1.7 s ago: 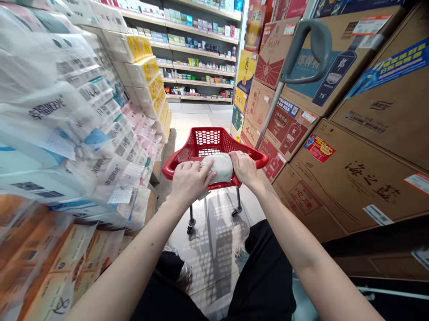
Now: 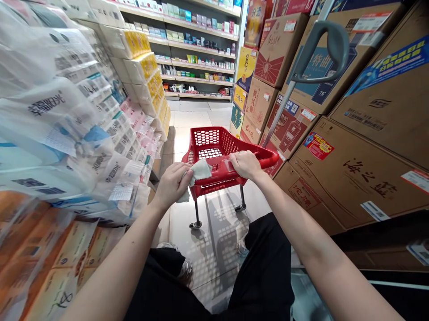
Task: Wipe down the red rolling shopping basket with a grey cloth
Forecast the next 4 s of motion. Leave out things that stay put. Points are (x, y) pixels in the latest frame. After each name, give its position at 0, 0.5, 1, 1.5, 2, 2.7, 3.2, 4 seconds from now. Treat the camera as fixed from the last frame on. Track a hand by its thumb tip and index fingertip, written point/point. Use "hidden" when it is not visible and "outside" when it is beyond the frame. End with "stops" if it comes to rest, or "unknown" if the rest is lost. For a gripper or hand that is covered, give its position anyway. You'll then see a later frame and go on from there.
red rolling shopping basket: (216, 157) (219, 157) (222, 156) (221, 156) (221, 157) (212, 164) (195, 171) (196, 168)
grey cloth: (197, 173) (203, 170) (198, 162) (200, 163) (205, 168) (200, 184) (185, 195) (188, 184)
left hand: (192, 173)/(197, 174) (197, 177)/(204, 172) (193, 168)/(196, 159) (196, 166)/(198, 158) (202, 169)/(207, 166) (196, 184)/(203, 183) (180, 197)/(190, 194) (182, 191)/(190, 182)
right hand: (232, 155)/(235, 165) (236, 155)/(238, 162) (223, 159)/(226, 164) (231, 160)/(233, 166) (231, 160)/(233, 166) (225, 169)/(228, 175) (211, 176)/(215, 183) (228, 174)/(228, 184)

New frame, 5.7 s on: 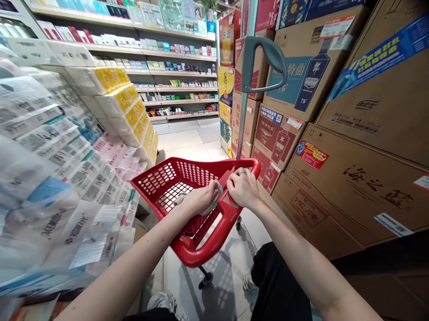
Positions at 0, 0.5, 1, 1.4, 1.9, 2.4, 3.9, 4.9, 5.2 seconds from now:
red rolling shopping basket: (191, 198) (190, 196) (182, 200) (182, 201) (179, 211) (182, 219) (191, 207) (191, 203) (191, 203)
grey cloth: (213, 198) (221, 179) (210, 199) (227, 175) (222, 200) (210, 226) (198, 241) (184, 229) (199, 236)
left hand: (218, 192)/(214, 190) (223, 186)/(224, 177) (211, 201)/(213, 186) (230, 178)/(229, 168) (225, 207)/(224, 191) (207, 227)/(211, 211) (185, 251)/(198, 240) (177, 239)/(188, 225) (210, 254)/(214, 234)
right hand: (229, 179)/(230, 183) (228, 178)/(228, 182) (227, 182)/(227, 186) (233, 180)/(232, 184) (239, 182)/(237, 186) (239, 186)/(238, 188) (232, 181)/(233, 184) (234, 179)/(235, 182) (238, 176)/(238, 179)

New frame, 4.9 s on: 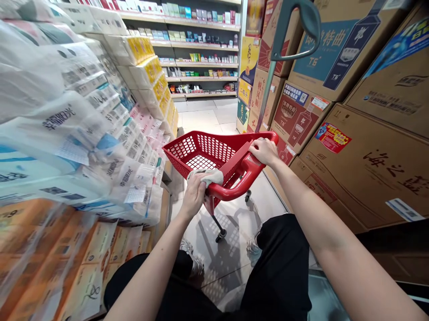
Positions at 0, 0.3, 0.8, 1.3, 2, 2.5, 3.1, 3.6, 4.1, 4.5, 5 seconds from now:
grey cloth: (210, 177) (222, 181) (229, 181) (218, 170) (213, 170) (228, 183) (212, 177) (206, 176) (231, 184) (225, 169) (252, 173)
left hand: (205, 183)/(212, 175) (230, 195)/(234, 182) (234, 193)/(240, 180) (217, 180)/(221, 170) (215, 178)/(215, 167) (225, 194)/(227, 185) (210, 184)/(213, 177) (204, 180)/(209, 178) (225, 181)/(229, 178) (220, 162)/(222, 158) (220, 168)/(223, 162)
right hand: (251, 146)/(251, 150) (256, 144)/(255, 148) (252, 164)/(250, 157) (256, 159)/(255, 154) (261, 158)/(258, 148) (263, 156)/(259, 151) (230, 174)/(240, 180) (243, 175)/(250, 182) (252, 171)/(259, 178) (249, 169)/(250, 163) (261, 161)/(256, 154)

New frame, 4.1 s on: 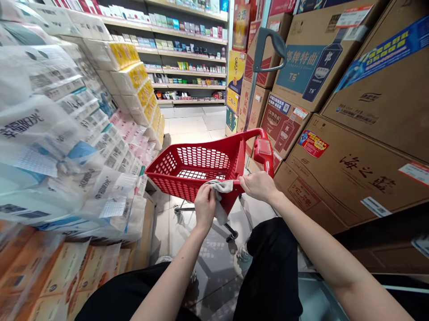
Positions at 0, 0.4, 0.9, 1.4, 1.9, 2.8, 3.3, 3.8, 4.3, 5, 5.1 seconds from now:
grey cloth: (220, 193) (214, 178) (241, 180) (222, 185) (243, 181) (268, 164) (261, 161) (239, 155) (236, 142) (263, 168) (263, 170)
left hand: (214, 189)/(218, 186) (208, 171)/(211, 166) (209, 176)/(212, 170) (213, 183)/(211, 183) (220, 184)/(216, 187) (220, 187)/(218, 189) (220, 187)/(219, 189) (220, 188)/(219, 190) (221, 187)/(219, 189) (211, 186)/(210, 186) (209, 186)/(207, 186)
right hand: (241, 178)/(248, 185) (237, 177)/(239, 171) (249, 169)/(244, 161) (228, 179)/(228, 178) (252, 175)/(251, 171) (267, 147)/(268, 141) (251, 149)/(251, 147) (242, 165)/(245, 151) (237, 147)/(237, 143) (266, 176)/(264, 162) (263, 179)/(262, 165)

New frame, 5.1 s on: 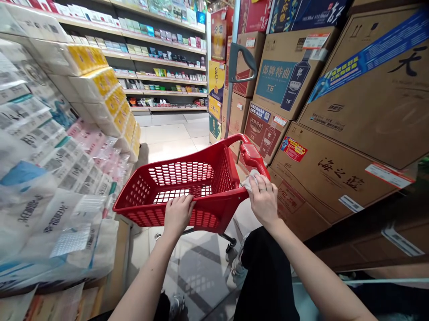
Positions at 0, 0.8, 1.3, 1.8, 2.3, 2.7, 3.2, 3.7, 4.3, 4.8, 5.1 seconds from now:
red rolling shopping basket: (184, 191) (189, 190) (190, 186) (194, 187) (195, 192) (196, 192) (195, 194) (191, 196) (190, 194) stops
grey cloth: (251, 181) (253, 172) (237, 174) (217, 186) (237, 179) (239, 178) (218, 198) (244, 172) (229, 187) (237, 181) (234, 184)
left hand: (195, 203)/(193, 203) (200, 198)/(198, 201) (174, 204)/(171, 203) (190, 209)/(187, 214) (204, 214)/(200, 219) (207, 215)/(206, 216) (206, 217)/(208, 209) (204, 223)/(206, 212) (204, 221)/(206, 209) stops
right hand: (251, 190)/(250, 176) (257, 181)/(253, 170) (240, 180)/(234, 173) (217, 192)/(211, 185) (245, 189)/(239, 178) (243, 187)/(242, 176) (217, 209)/(219, 199) (246, 174)/(248, 170) (230, 188)/(230, 186) (239, 177)/(237, 176) (235, 180)/(236, 176)

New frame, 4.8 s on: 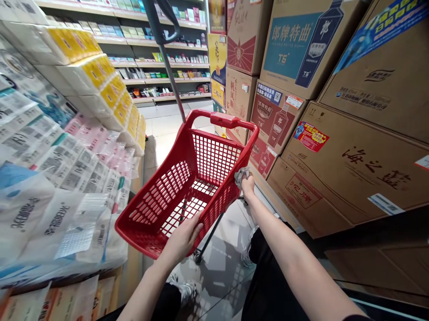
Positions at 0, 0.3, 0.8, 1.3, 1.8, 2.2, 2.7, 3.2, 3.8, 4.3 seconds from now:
grey cloth: (241, 177) (238, 180) (228, 189) (216, 200) (201, 211) (211, 213) (220, 209) (220, 204) (227, 208) (224, 212)
left hand: (200, 226)/(204, 212) (202, 224)/(205, 211) (201, 222)/(205, 211) (185, 221)/(198, 215) (180, 236)/(176, 249) (169, 250)/(167, 255) (195, 240)/(191, 245) (196, 244)/(193, 248) (207, 245)/(202, 246) (193, 243)/(190, 241)
right hand: (244, 172)/(242, 170) (239, 175)/(241, 171) (231, 185)/(230, 181) (221, 191)/(221, 183) (196, 216)/(200, 208) (208, 209)/(211, 199) (218, 221)/(225, 205) (222, 199)/(229, 185) (228, 202)/(234, 186) (231, 210)/(232, 192)

